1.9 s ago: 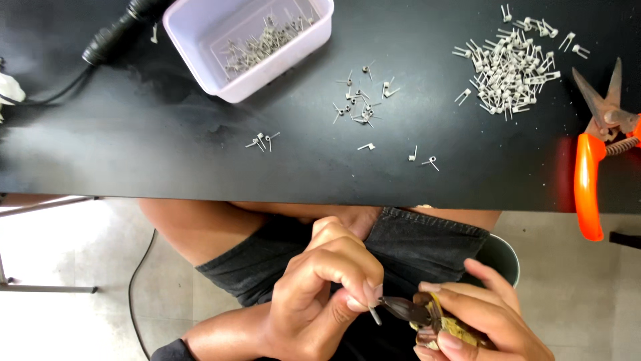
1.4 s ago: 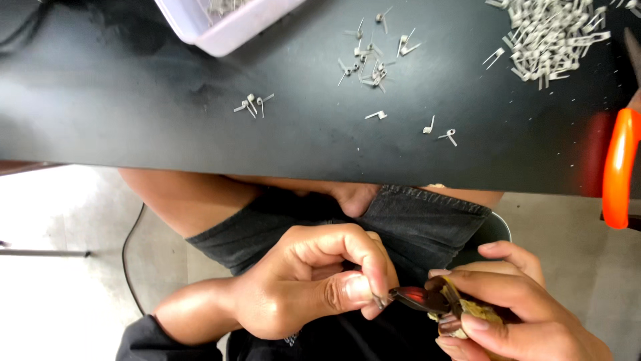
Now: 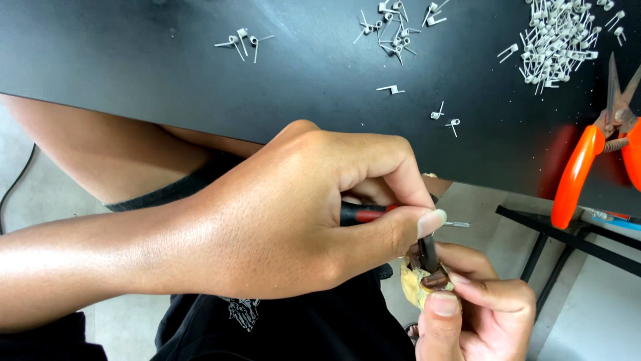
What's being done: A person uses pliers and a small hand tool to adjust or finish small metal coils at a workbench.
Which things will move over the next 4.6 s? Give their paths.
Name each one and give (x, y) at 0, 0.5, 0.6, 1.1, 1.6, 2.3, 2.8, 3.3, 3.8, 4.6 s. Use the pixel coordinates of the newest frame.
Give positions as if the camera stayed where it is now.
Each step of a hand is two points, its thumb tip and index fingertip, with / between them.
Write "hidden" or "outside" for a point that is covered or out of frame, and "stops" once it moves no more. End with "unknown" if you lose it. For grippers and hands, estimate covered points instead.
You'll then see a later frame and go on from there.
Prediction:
pliers with yellow wrapped handles: (431, 274) (426, 269) (426, 271) (437, 270) (434, 287) (452, 326) outside outside (485, 348) (400, 222)
small red and black screwdriver: (376, 215) (387, 210) (384, 212) (395, 218) (378, 240) (396, 290) (410, 275) (411, 276) (396, 265) (352, 261)
small metal coil: (433, 227) (444, 220) (443, 221) (451, 219) (445, 258) (412, 343) (441, 318) (432, 338) (423, 300) (416, 279)
left hand: (434, 220)/(415, 232) (441, 214)/(427, 218) (437, 212)/(424, 223) (447, 223)/(432, 228) (429, 253)/(426, 247) (424, 353)/(413, 309) (460, 333)/(452, 308) (445, 330)/(446, 328) (433, 322)/(454, 302) (411, 289)/(422, 276)
right hand: (442, 297)/(460, 291) (439, 294)/(461, 284) (438, 297)/(461, 287) (449, 295)/(473, 290) (455, 302)/(465, 288) (409, 340)/(423, 346) (432, 328)/outside (442, 343)/(480, 357) (430, 313)/(462, 318) (385, 223)/(394, 206)

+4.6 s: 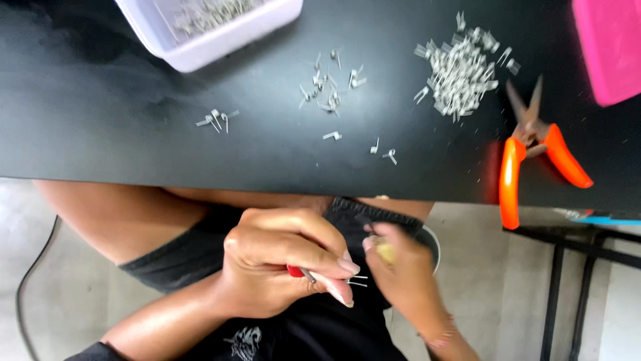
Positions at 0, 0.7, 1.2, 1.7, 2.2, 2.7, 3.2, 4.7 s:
small red and black screwdriver: (297, 271) (335, 209) (393, 167) (394, 161) (398, 152) (354, 184) (294, 248) (352, 235)
orange-handled snips: (530, 140) (539, 138) (438, 210) (434, 208) (448, 208) (532, 143) stops
small metal coil: (354, 280) (388, 204) (437, 158) (441, 158) (449, 154) (449, 135) (449, 115) (449, 115)
small metal coil: (391, 154) (391, 154) (391, 154) (391, 154) (391, 154) (391, 154) (391, 154) (415, 239)
left hand: (346, 287)/(352, 275) (387, 202)/(391, 205) (435, 140)/(449, 157) (433, 139)/(449, 151) (450, 142)/(451, 151) (335, 173)/(344, 182) (337, 241)/(350, 227) (358, 239)/(362, 230)
right hand: (367, 250)/(374, 233) (523, 157)/(581, 119) (454, 250)/(471, 184) (445, 244)/(460, 186) (473, 237)/(489, 176) (511, 150)/(558, 104) (380, 189)/(372, 175) (415, 240)/(419, 234)

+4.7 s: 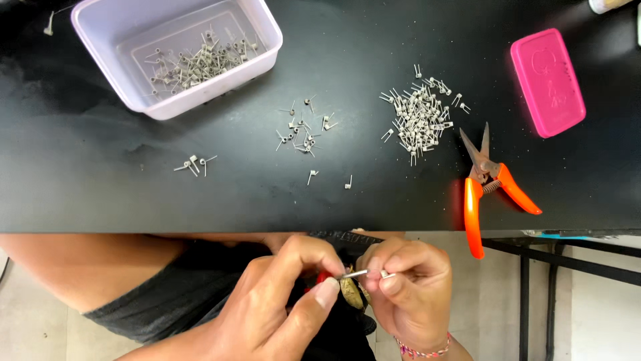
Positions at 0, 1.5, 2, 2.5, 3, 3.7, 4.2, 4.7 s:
pliers with yellow wrapped handles: (351, 289) (375, 291) (373, 284) (368, 300) (367, 293) (366, 292) (370, 297) (374, 301)
small red and black screwdriver: (325, 278) (339, 247) (342, 239) (320, 237) (332, 242) (340, 247) (336, 246) (339, 240)
small metal coil: (386, 274) (347, 244) (346, 240) (342, 240) (338, 245) (346, 250) (343, 249) (344, 240)
left hand: (331, 282)/(335, 272) (333, 252)/(337, 250) (329, 246)/(335, 245) (321, 250)/(337, 228) (314, 250)/(332, 244) (323, 251)/(335, 252) (318, 249)/(335, 252) (333, 239)/(329, 232)
right hand: (385, 277)/(388, 270) (380, 310)/(399, 286) (374, 297)/(392, 296) (362, 304)/(386, 304) (371, 299)/(391, 292) (374, 300)/(390, 292) (370, 305)/(389, 299) (368, 310)/(393, 312)

